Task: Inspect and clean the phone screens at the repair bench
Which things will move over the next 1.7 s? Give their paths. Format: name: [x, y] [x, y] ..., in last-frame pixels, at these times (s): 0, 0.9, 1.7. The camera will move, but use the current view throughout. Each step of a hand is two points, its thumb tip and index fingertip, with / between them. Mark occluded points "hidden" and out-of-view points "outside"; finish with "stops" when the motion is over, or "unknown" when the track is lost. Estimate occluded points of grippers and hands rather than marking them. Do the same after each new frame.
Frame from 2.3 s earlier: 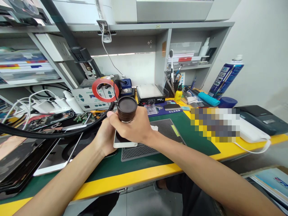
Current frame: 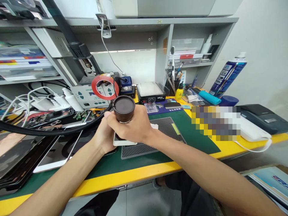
right hand: [107, 117]/[118, 121] [104, 123]/[115, 123] [103, 122]/[113, 122]

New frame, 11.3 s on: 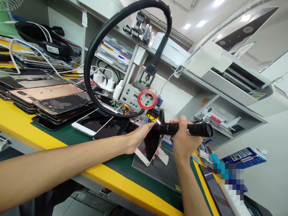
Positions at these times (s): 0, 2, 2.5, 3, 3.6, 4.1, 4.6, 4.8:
black UV flashlight: [182, 129] [200, 136] [180, 129] [167, 130] stops
white-framed phone: [149, 146] [151, 131] [145, 109] [215, 191] [195, 178] [208, 190] [215, 195] [216, 195]
left hand: [157, 122]/[162, 139] [154, 114]/[164, 128] [150, 106]/[157, 106] [228, 182]/[221, 181] [208, 172]/[200, 169] [216, 174]/[202, 165] outside/[209, 195] outside/[208, 194]
right hand: [183, 116]/[176, 121] [201, 120]/[190, 127] [180, 120]/[174, 124] [170, 122]/[168, 122] [168, 124]/[165, 122] [165, 122]/[162, 122] stops

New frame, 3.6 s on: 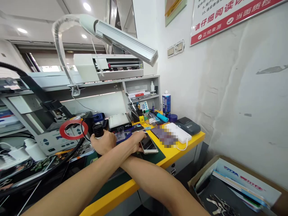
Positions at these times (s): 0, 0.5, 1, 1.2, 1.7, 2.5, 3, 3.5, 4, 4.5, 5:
black UV flashlight: [99, 136] [98, 137] [97, 139] [97, 139] [97, 142] [98, 141] [97, 142] stops
black phone: [68, 180] [68, 180] [68, 180] [68, 180] [68, 180] [68, 180] [68, 180] [68, 180] [68, 180] [68, 187] [55, 215]
left hand: [147, 133]/[147, 134] [144, 132]/[140, 133] [157, 158]/[145, 148] [156, 156]/[145, 148] [154, 157]/[147, 149] [78, 199]/[88, 188] [43, 213]/[61, 187] [41, 215]/[55, 190] [46, 209]/[55, 189] outside/[73, 198] outside
right hand: [94, 135]/[95, 134] [92, 136]/[94, 136] [91, 137]/[92, 139] [90, 137]/[91, 139] [88, 139]/[93, 141] [88, 140]/[94, 142] [87, 141]/[92, 144] stops

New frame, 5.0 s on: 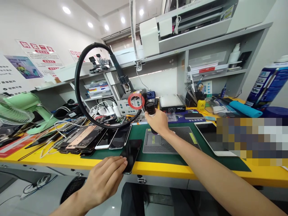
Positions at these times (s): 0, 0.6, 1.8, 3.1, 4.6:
black UV flashlight: [152, 115] [154, 114] [169, 111] [179, 99] [152, 118]
black phone: [130, 155] [128, 137] [154, 123] [153, 121] [152, 122]
left hand: [120, 171]/[127, 166] [127, 143]/[133, 140] [156, 138]/[157, 126] [142, 109]/[160, 117] [143, 109]/[157, 114]
right hand: [147, 113]/[148, 115] [148, 111]/[150, 114] [159, 107]/[158, 104] [178, 82]/[174, 93] [141, 113]/[144, 117]

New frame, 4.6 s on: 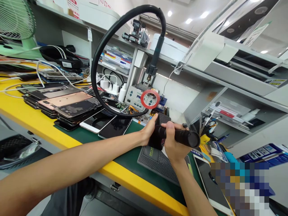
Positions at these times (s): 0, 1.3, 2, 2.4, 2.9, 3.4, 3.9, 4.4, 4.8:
black UV flashlight: [178, 136] [174, 138] [180, 130] [181, 128] [181, 124] [179, 123] [177, 122] [178, 120] [181, 122]
right hand: [168, 122]/[164, 126] [166, 127]/[165, 132] [176, 119]/[173, 124] [177, 116]/[176, 122] [169, 116]/[175, 118] [166, 117]/[173, 117] [165, 119]/[173, 117] [168, 120]/[174, 116] [168, 118]/[171, 119]

